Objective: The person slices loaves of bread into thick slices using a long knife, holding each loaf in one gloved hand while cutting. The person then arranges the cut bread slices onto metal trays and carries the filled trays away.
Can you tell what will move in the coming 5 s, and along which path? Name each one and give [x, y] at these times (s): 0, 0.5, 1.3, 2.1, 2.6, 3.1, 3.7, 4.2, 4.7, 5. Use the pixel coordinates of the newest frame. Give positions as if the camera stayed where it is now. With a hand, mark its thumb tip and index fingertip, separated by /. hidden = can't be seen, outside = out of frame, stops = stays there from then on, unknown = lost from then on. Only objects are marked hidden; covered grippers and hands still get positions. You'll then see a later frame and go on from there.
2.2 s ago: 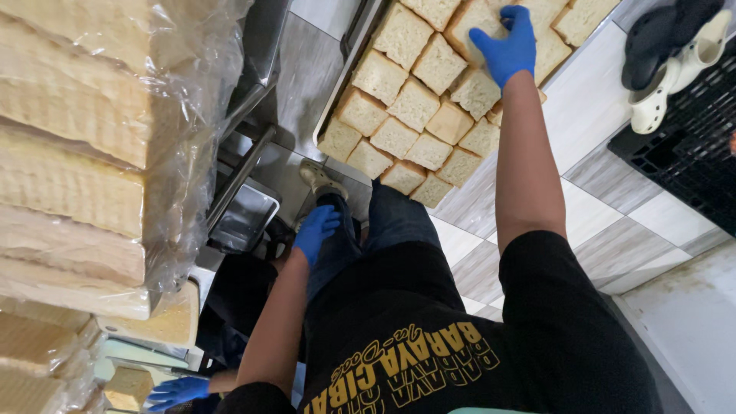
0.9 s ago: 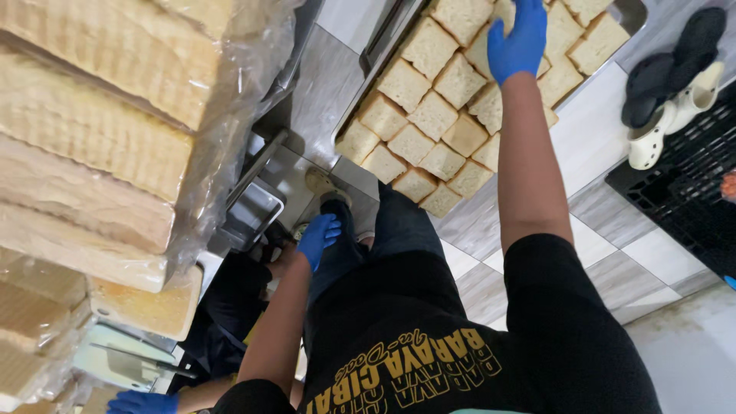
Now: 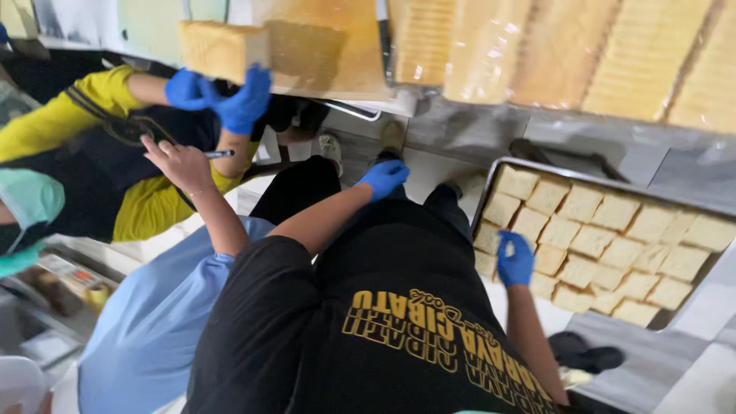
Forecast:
long serrated knife with black handle: [383, 40] [383, 40] outside outside outside outside outside outside outside [404, 48]
thick bread slice: hidden hidden [342, 4] outside outside outside outside outside [290, 17] [325, 79]
left hand: [415, 171]/[414, 170] [356, 54]/[322, 28] outside outside outside outside outside outside [286, 44]/outside [327, 123]/[340, 13]
right hand: [505, 236]/[503, 229] [400, 89]/[398, 69] [404, 44]/[396, 37] [388, 0]/outside [371, 80]/[379, 62] [372, 86]/[379, 68] [390, 105]/[395, 86] [378, 94]/[386, 69] [410, 139]/[424, 122] [410, 163]/[415, 135]

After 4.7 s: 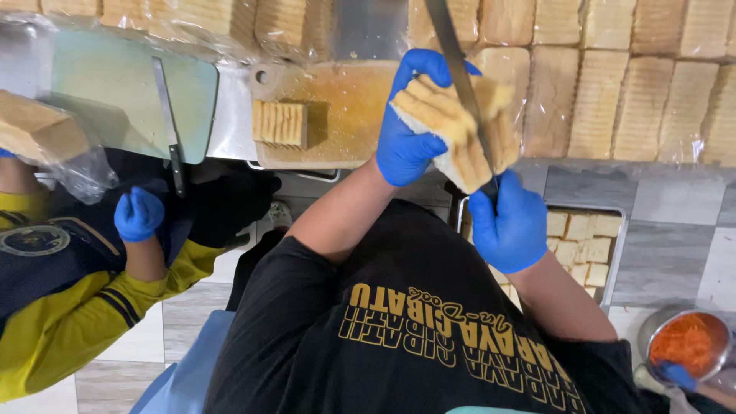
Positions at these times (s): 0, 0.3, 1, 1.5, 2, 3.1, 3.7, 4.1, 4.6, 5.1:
long serrated knife with black handle: [463, 92] [468, 133] [457, 105] [563, 131] [527, 112] [505, 87] [534, 82] [460, 93] [461, 97] [449, 108]
thick bread slice: [457, 124] [478, 164] [473, 143] [360, 93] [350, 97] stops
thick bread slice: [291, 124] [291, 124] [291, 124] [291, 124] hidden [443, 101] [435, 91] [427, 92] [429, 98] [436, 104]
left hand: [444, 142]/[441, 81] [473, 196]/[470, 118] [472, 173]/[467, 101] [380, 76]/[350, 51] [319, 108]/[280, 89] [405, 101]/[408, 76] [402, 93]/[436, 70] [400, 97]/[434, 66] [417, 111]/[428, 74] [417, 122]/[431, 80]
right hand: [477, 198]/[487, 184] [485, 216]/[491, 194] [475, 196]/[475, 162] [523, 167]/[513, 156] [495, 166]/[483, 155] [454, 133]/[482, 99] [497, 143]/[495, 140] [459, 180]/[461, 177] [469, 190]/[470, 184] [461, 196]/[463, 191]

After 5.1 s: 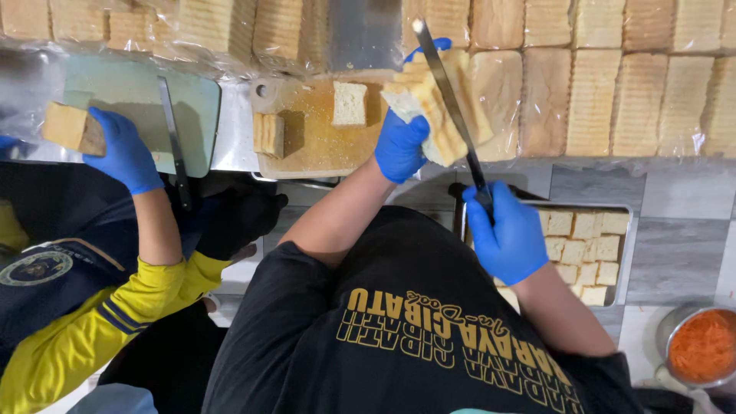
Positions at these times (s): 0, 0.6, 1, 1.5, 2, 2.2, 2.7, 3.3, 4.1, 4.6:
long serrated knife with black handle: [453, 109] [460, 108] [480, 121] [506, 86] [474, 111] [465, 116] [437, 124] [419, 102] [440, 83] [400, 111]
thick bread slice: [439, 106] [468, 146] [498, 167] [466, 148] [321, 132] [312, 124] [322, 128] stops
thick bread end slice: [268, 135] [268, 135] [268, 135] [268, 135] [268, 135] [268, 135] [284, 128] [385, 144] [395, 116] [394, 98]
left hand: [420, 125]/[433, 81] [470, 184]/[466, 114] [502, 200]/[504, 133] [476, 178]/[460, 104] [337, 116]/[302, 107] [315, 104]/[295, 92] [293, 130]/[266, 116] [354, 138]/[376, 106] [355, 95]/[399, 84] [344, 85]/[374, 59]
right hand: [469, 200]/[471, 194] [486, 207]/[495, 175] [494, 211]/[487, 187] [488, 199]/[485, 181] [485, 193]/[477, 191] [483, 192]/[475, 188] [463, 196]/[455, 190] [411, 166]/[416, 143] [450, 138]/[443, 127] [440, 176]/[442, 166]

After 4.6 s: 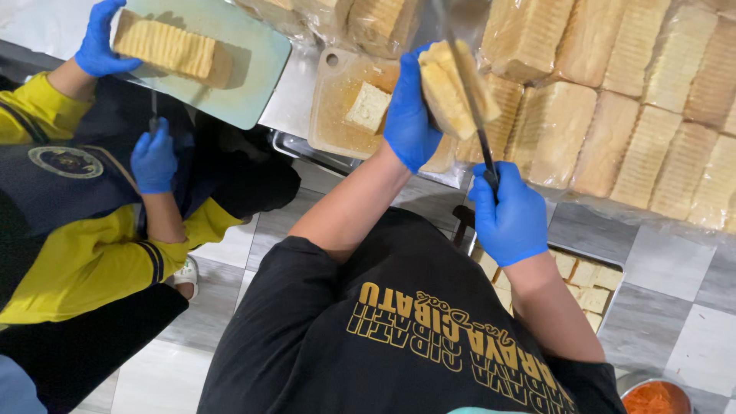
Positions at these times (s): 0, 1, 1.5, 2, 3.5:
long serrated knife with black handle: [471, 98] [475, 109] [452, 96] [471, 113] [437, 118]
thick bread slice: [404, 81] [404, 81] [404, 81] [404, 81] [420, 142]
thick bread slice: [369, 107] [369, 107] [369, 107] [369, 107] [323, 139]
thick bread end slice: [457, 89] [490, 149] [477, 140] [419, 140] [298, 147]
left hand: [407, 62]/[441, 46] [485, 180]/[480, 93] [482, 174]/[469, 94] [410, 151]/[410, 96] [312, 105]/[342, 108]
right hand: [479, 182]/[482, 172] [483, 202]/[483, 194] [467, 190]/[459, 191] [463, 217]/[456, 211] [384, 145]/[388, 133]

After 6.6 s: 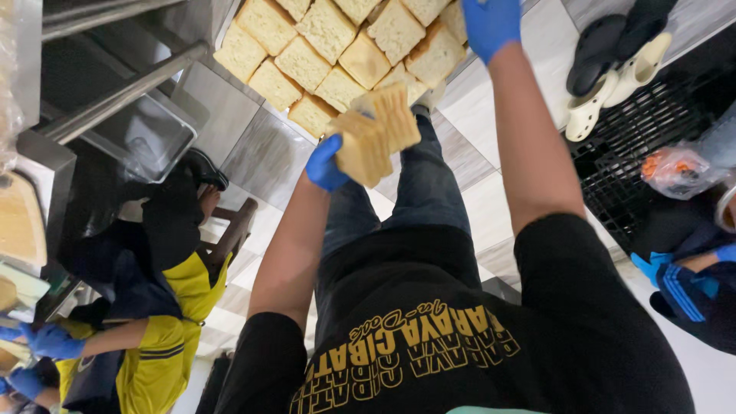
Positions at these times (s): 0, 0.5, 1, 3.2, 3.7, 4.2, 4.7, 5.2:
thick bread slice: [391, 115] [490, 43] [477, 13] hidden hidden hidden hidden hidden
thick bread end slice: [361, 147] [418, 114] [404, 141] hidden hidden hidden hidden hidden
left hand: [337, 140]/[363, 119] [402, 117]/[420, 87] [402, 126]/[408, 112] [373, 94]/[346, 40] [372, 95]/[350, 40] [364, 122]/[354, 81] [318, 202]/[323, 207] [233, 176]/[237, 169]

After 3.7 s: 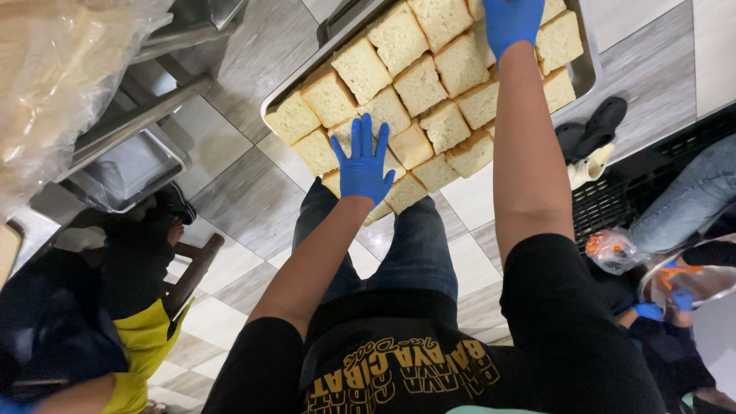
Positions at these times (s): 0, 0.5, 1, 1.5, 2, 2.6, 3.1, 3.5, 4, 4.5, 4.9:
left hand: [394, 171]/[385, 122] [382, 194]/[381, 157] [315, 260]/[316, 263] [238, 232]/[239, 222] [173, 259]/[185, 258] [149, 255]/[172, 259] outside outside outside [56, 213]/outside [81, 216]/outside

